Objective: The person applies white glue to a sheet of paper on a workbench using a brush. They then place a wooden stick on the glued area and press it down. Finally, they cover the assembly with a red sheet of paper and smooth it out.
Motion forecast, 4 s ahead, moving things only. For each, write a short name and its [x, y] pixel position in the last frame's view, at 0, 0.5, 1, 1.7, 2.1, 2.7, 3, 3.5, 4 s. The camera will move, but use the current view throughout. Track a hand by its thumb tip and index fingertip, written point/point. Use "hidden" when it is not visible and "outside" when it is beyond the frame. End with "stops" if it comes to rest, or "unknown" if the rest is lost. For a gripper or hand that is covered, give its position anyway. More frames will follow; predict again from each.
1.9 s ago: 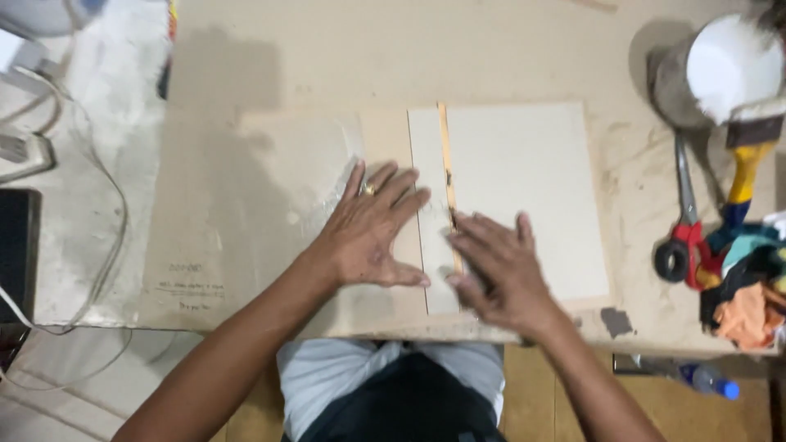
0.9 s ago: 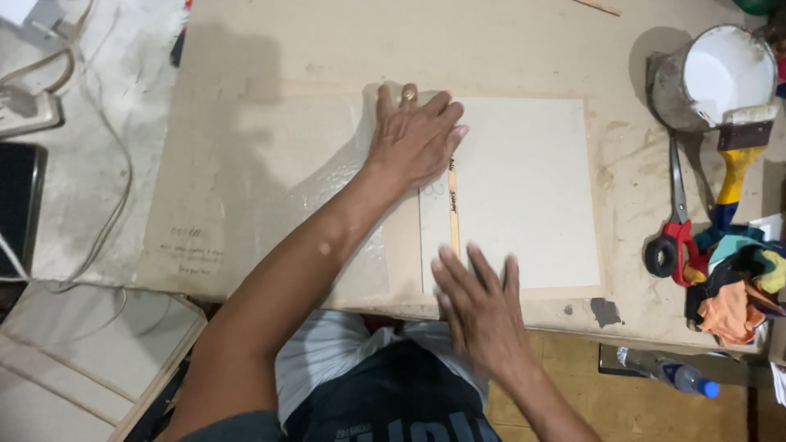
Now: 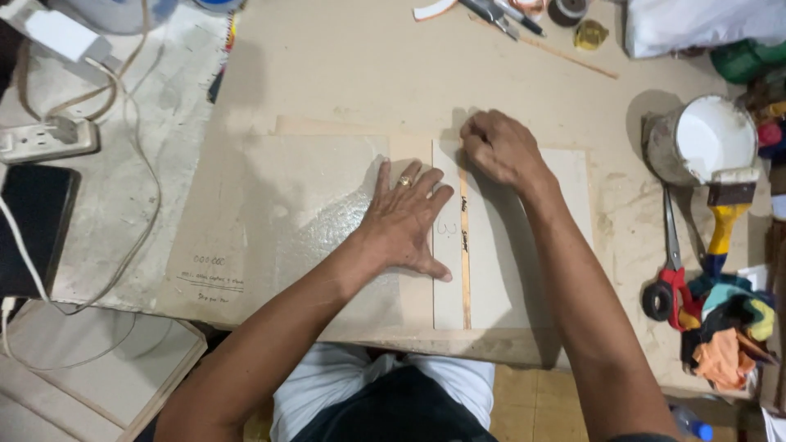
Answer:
labeled wooden spacer stick: [465, 233] [464, 297] [464, 287] [498, 258] [451, 253] [426, 233] [434, 233] stops
grey cardboard panel: [322, 231] [322, 231] [315, 223] [247, 222] [259, 228] [259, 228] [259, 228] [259, 228] [268, 225]
left hand: [447, 282]/[450, 194] [442, 285]/[447, 197] [433, 256]/[426, 185] [393, 276]/[408, 248] [422, 290]/[423, 257] [430, 311]/[428, 251] [438, 314]/[437, 250] [389, 274]/[394, 216] [179, 229]/[169, 211]
right hand: [467, 142]/[463, 137] [481, 152]/[474, 131] [474, 376]/[489, 368] [483, 382]/[492, 358] [460, 351]/[468, 335] [471, 287]/[478, 259] [471, 292]/[480, 260] [483, 288]/[484, 260] [351, 219]/[356, 203]

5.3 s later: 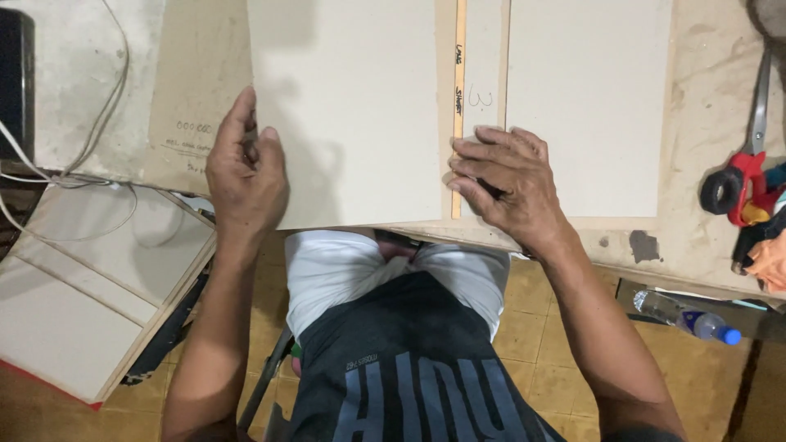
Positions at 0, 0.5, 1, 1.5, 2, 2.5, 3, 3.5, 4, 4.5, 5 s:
labeled wooden spacer stick: [458, 98] [461, 101] [461, 102] [461, 102] [464, 99] [461, 111] [464, 107] [471, 89] stops
grey cardboard panel: [348, 98] [364, 102] [367, 103] [366, 103] [372, 94] [373, 104] [373, 95] [378, 79] stops
left hand: [274, 132]/[244, 90] [306, 127]/[265, 82] [306, 121]/[267, 81] [309, 123]/[270, 80] [311, 123]/[275, 77] [314, 130]/[277, 84] [317, 112]/[279, 74] [320, 86]/[283, 47] stops
right hand: [450, 182]/[453, 166] [452, 183]/[454, 170] [454, 180]/[455, 168] [457, 180]/[456, 169] [462, 166]/[459, 150] [451, 79]/[450, 36] [451, 76]/[453, 39] [462, 167]/[461, 80] [463, 199]/[462, 93] stops

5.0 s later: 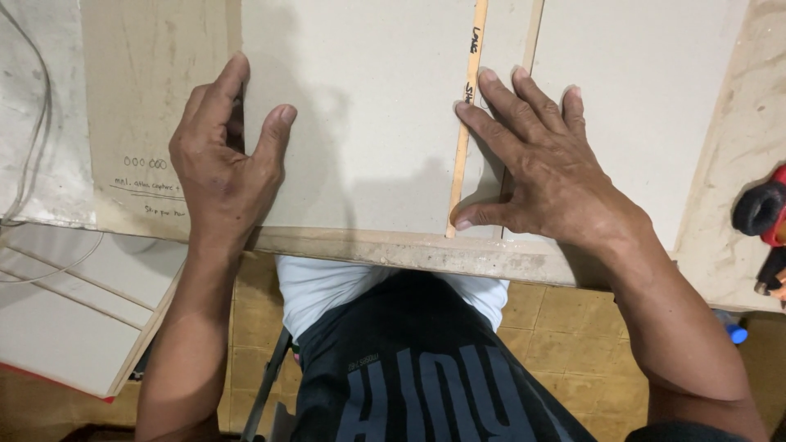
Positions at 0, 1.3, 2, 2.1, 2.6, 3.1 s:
grey cardboard panel: [354, 93] [358, 87] [351, 110] stops
left hand: [287, 107]/[237, 58] [285, 111]/[245, 58] [270, 130]/[262, 80] [260, 157]/[255, 94] [329, 163]/[354, 103] outside
right hand: [464, 228]/[460, 106] [422, 157]/[451, 65] [282, 69]/outside [260, 22]/outside [476, 71]/[464, 57] outside

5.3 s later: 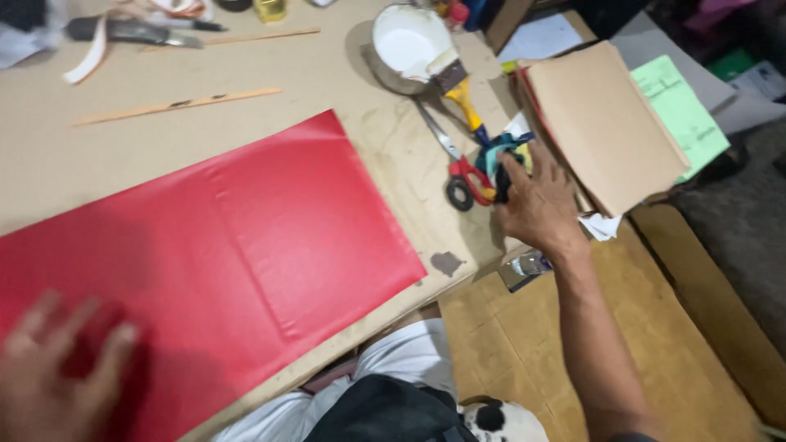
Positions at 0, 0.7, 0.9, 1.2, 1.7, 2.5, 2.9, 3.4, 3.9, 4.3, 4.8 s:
multicolored rag bundle: [507, 162] [574, 168] [436, 274] [384, 320] [300, 322] [216, 248] [155, 185] [354, 248] [346, 194] [301, 108] [235, 258]
left hand: [125, 326]/[94, 299] [396, 314]/[387, 271] [433, 312]/[404, 259] [391, 350]/[368, 337] [189, 324]/[165, 293] [182, 340]/[150, 296] [173, 336]/[138, 303] [129, 374]/[104, 325] [226, 325]/[200, 280] [222, 336]/[193, 284] [224, 336]/[194, 285]
right hand: [494, 205]/[496, 150] [564, 182]/[592, 159] [461, 267]/[462, 254] [391, 311]/[392, 296] [304, 327]/[311, 315] [217, 248]/[226, 232] [150, 186]/[175, 186] [334, 258]/[338, 250] [333, 217]/[345, 219] [289, 113]/[315, 116] [238, 244]/[224, 226]

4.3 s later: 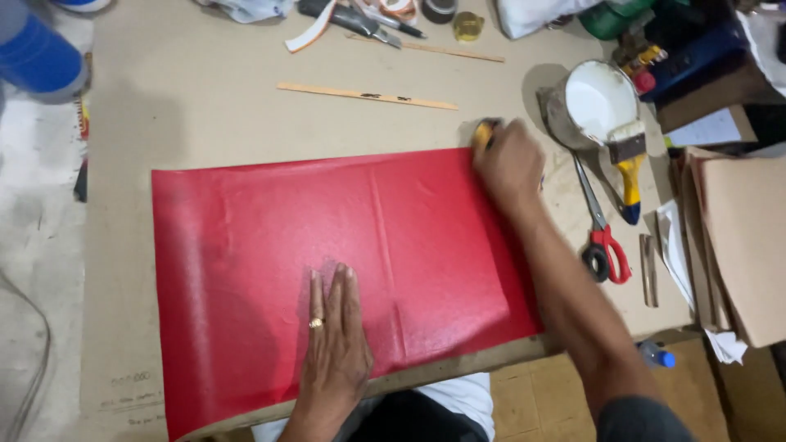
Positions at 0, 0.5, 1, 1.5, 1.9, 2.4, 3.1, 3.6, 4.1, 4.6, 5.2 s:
multicolored rag bundle: [495, 145] [379, 261] [518, 250] [515, 296] [469, 289] [299, 218] [225, 169] [178, 164] [160, 231] [405, 292] [285, 164]
left hand: [348, 331]/[348, 276] [346, 330]/[344, 276] [423, 350]/[365, 273] [426, 356]/[370, 278] [327, 367]/[239, 310] [214, 400]/[189, 386] [193, 400]/outside [170, 414]/outside [186, 399]/outside [196, 396]/outside [215, 398]/[169, 383]
right hand: [473, 142]/[489, 151] [377, 245]/[370, 223] [502, 242]/[521, 245] [491, 305]/[505, 301] [458, 310]/[471, 295] [290, 232]/[290, 219] [207, 176]/[242, 172] [176, 182]/[201, 177] [158, 242]/[183, 229] [375, 310]/[398, 303] [276, 170]/[302, 169]

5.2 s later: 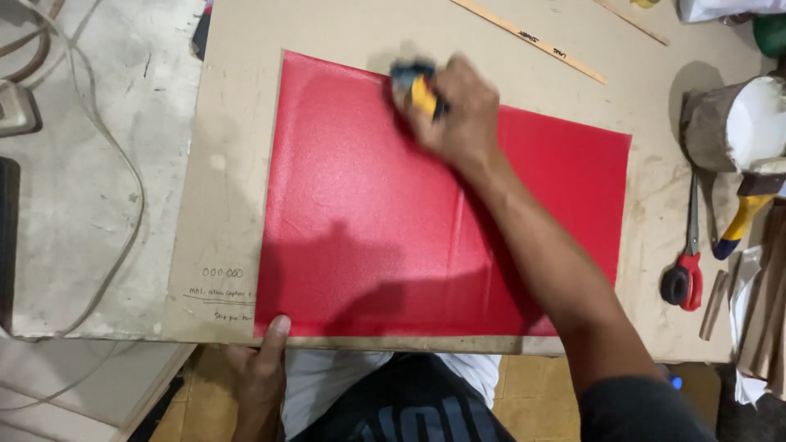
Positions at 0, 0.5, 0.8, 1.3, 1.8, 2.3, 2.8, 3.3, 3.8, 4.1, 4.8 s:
multicolored rag bundle: [424, 93] [446, 283] [457, 234] [445, 81] [284, 95] [776, 284] [765, 333] [748, 324] stops
small brown creasing stick: [715, 304] [715, 304] [715, 304] [715, 304] hidden hidden hidden [713, 283] [709, 309] [538, 327] [541, 109]
left hand: [285, 317]/[230, 288] [279, 317]/[223, 282] [281, 323]/[240, 279] [277, 304]/[270, 289] [277, 318]/[247, 284] [252, 299]/[244, 270] [282, 326]/[306, 321] [454, 286]/[458, 262] [459, 157]/[443, 96] [451, 105]/[432, 49] [449, 113]/[427, 59]
right hand: [408, 97]/[434, 104] [427, 279]/[440, 252] [447, 235]/[459, 223] [428, 64]/[452, 86] [269, 86]/[296, 83] [755, 248]/[755, 253] [731, 307]/[726, 301] [705, 300]/[718, 276] [697, 308]/[689, 305] [541, 334]/[529, 317] [542, 120]/[519, 148]

